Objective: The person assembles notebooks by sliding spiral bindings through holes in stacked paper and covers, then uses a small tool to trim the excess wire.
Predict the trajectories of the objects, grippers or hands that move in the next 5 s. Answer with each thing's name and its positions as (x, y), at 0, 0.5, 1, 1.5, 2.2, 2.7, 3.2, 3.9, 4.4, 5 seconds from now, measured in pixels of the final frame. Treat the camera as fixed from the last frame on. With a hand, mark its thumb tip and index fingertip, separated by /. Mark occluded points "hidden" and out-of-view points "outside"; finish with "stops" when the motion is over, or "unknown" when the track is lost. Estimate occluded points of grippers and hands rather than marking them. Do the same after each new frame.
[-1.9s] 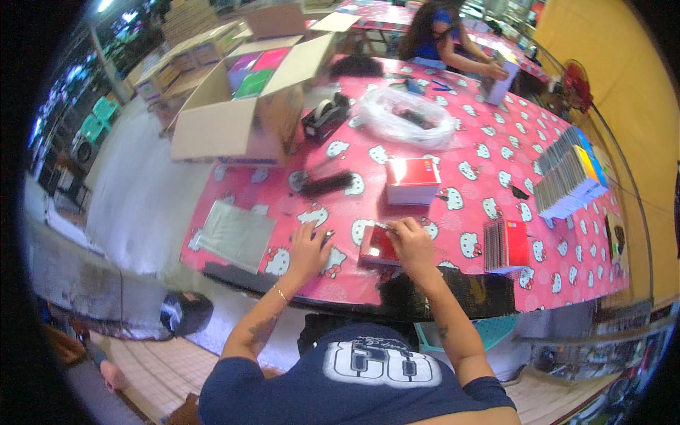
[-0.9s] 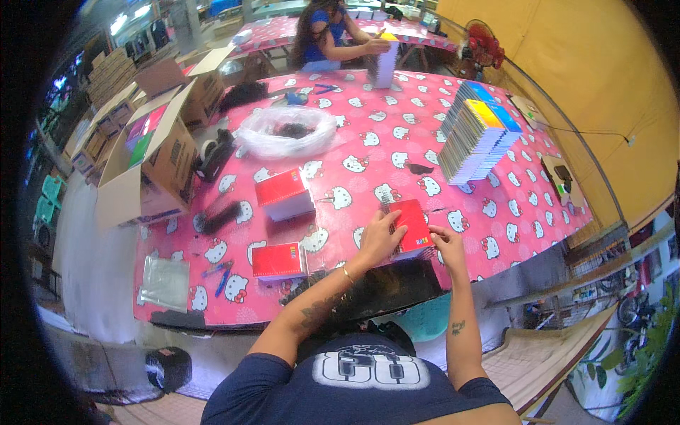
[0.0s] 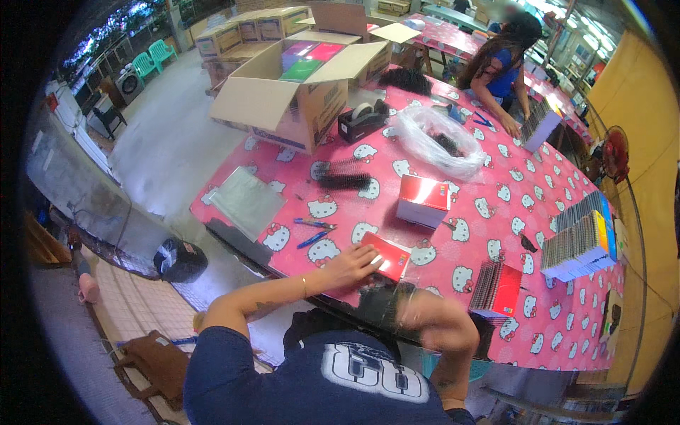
red notebook: (385, 256) (390, 255) (395, 258) (388, 256) (387, 255) (402, 252) (391, 253) (394, 254) (398, 249) (401, 255)
black spiral binding coil: hidden hidden hidden (355, 193) (344, 221) (354, 242) (347, 220) (352, 201) (358, 205) (371, 216)
left hand: (370, 270)/(383, 259) (379, 263)/(383, 258) (383, 230)/(389, 222) (368, 191)/(368, 181) (357, 234)/(360, 226) (368, 252)/(372, 236) (364, 233)/(365, 227) (374, 233)/(378, 225) (384, 255)/(382, 213) (401, 251)/(406, 201)
right hand: (419, 313)/(428, 266) (403, 280)/(424, 257) (397, 266)/(411, 251) (396, 263)/(400, 256) (395, 259)/(399, 250) (412, 256)/(416, 248) (399, 258)/(402, 249) stops

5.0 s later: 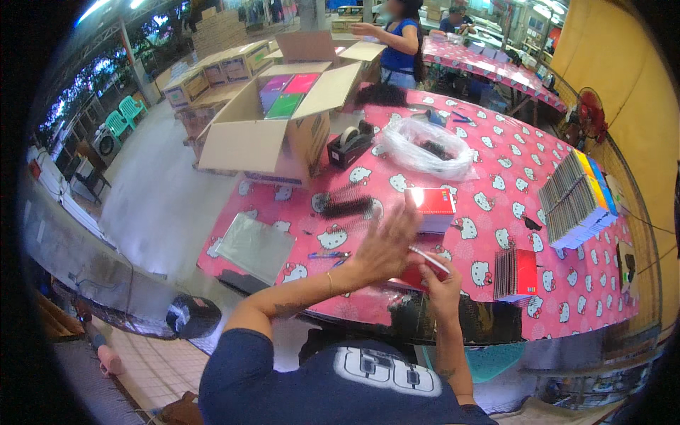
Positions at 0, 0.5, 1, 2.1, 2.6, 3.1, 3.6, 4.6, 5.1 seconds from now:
red notebook: (422, 267) (427, 267) (429, 262) (404, 267) (407, 267) (406, 267) (529, 259) (526, 272) (530, 273)
red notebook: hidden hidden hidden hidden hidden hidden (406, 268) (410, 266) (420, 268)
blue-handled cutting pliers: (333, 259) (333, 259) (333, 259) (367, 273) (380, 272) (359, 269) (339, 264) stops
black spiral binding coil: (386, 237) (407, 248) (434, 247) (401, 254) (404, 252) (403, 252) (516, 260) (516, 272) (519, 273)
left hand: (421, 263)/(416, 215) (431, 282)/(433, 236) (432, 276)/(433, 246) (364, 264)/(378, 267) (375, 260)/(387, 267) (378, 265)/(383, 256) (384, 253)/(386, 238) (396, 275)/(406, 263) (405, 263)/(413, 241)
right hand: (422, 268)/(424, 257) (420, 271)/(437, 241) (417, 277)/(442, 244) (411, 263)/(415, 256) (411, 259)/(414, 254) (412, 260)/(416, 255) (541, 269)/(546, 259) (526, 273)/(541, 261) (417, 268)/(421, 260)

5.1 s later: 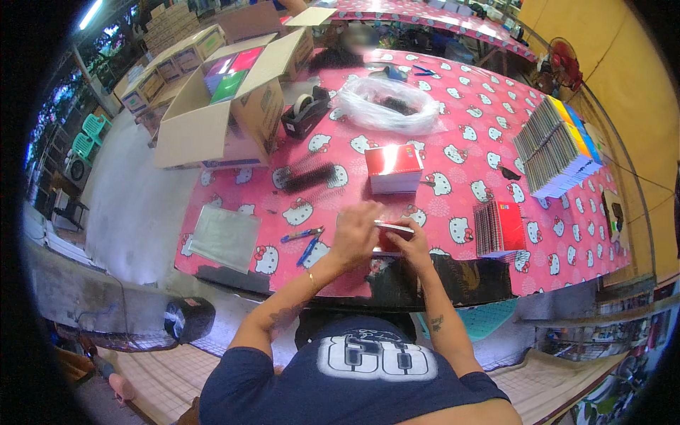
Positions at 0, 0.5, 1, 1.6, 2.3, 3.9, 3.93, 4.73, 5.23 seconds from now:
red notebook: (391, 233) (375, 236) (379, 239) (388, 220) (394, 224) (386, 242) (387, 244) (378, 242) (385, 241)
black spiral binding coil: hidden hidden hidden hidden hidden hidden hidden (309, 189) (328, 221)
left hand: (373, 230)/(378, 206) (353, 246)/(360, 239) (371, 253)/(370, 245) (405, 210)/(406, 190) (397, 225)/(404, 210) (370, 241)/(375, 220) (368, 238)/(371, 216) (326, 197)/(324, 192) (362, 235)/(356, 215)
right hand: (388, 233)/(392, 224) (393, 250)/(389, 244) (385, 229)/(391, 212) (362, 278)/(366, 256) (392, 235)/(410, 207) (387, 240)/(393, 227) (387, 240)/(393, 229) (382, 244)/(382, 232) (388, 245)/(385, 233)

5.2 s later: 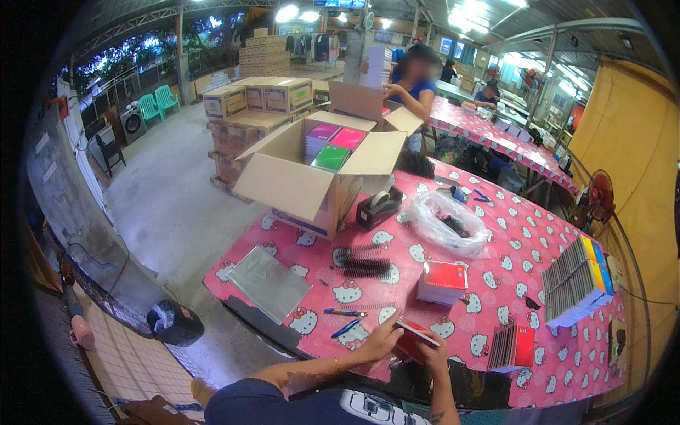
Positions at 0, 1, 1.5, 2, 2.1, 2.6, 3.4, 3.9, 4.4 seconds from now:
red notebook: (416, 339) (410, 338) (412, 338) (417, 335) (420, 332) (419, 339) (426, 339) (430, 321) (432, 337)
black spiral binding coil: (374, 308) (368, 307) (375, 305) (385, 301) (386, 298) (397, 305) (415, 312) (429, 307) (437, 325)
left hand: (400, 329)/(400, 311) (384, 322)/(388, 315) (395, 321)/(401, 311) (403, 325)/(408, 306) (405, 333)/(412, 304) (417, 337)/(419, 302) (432, 349)/(440, 307) (441, 359)/(452, 319) (423, 337)/(430, 325)
right hand: (418, 343)/(418, 333) (416, 339)/(417, 329) (417, 341)/(417, 329) (418, 337)/(418, 326) (421, 336)/(422, 325) (422, 337)/(425, 326) (424, 336)/(439, 314) (437, 333)/(466, 309) (424, 349)/(439, 323)

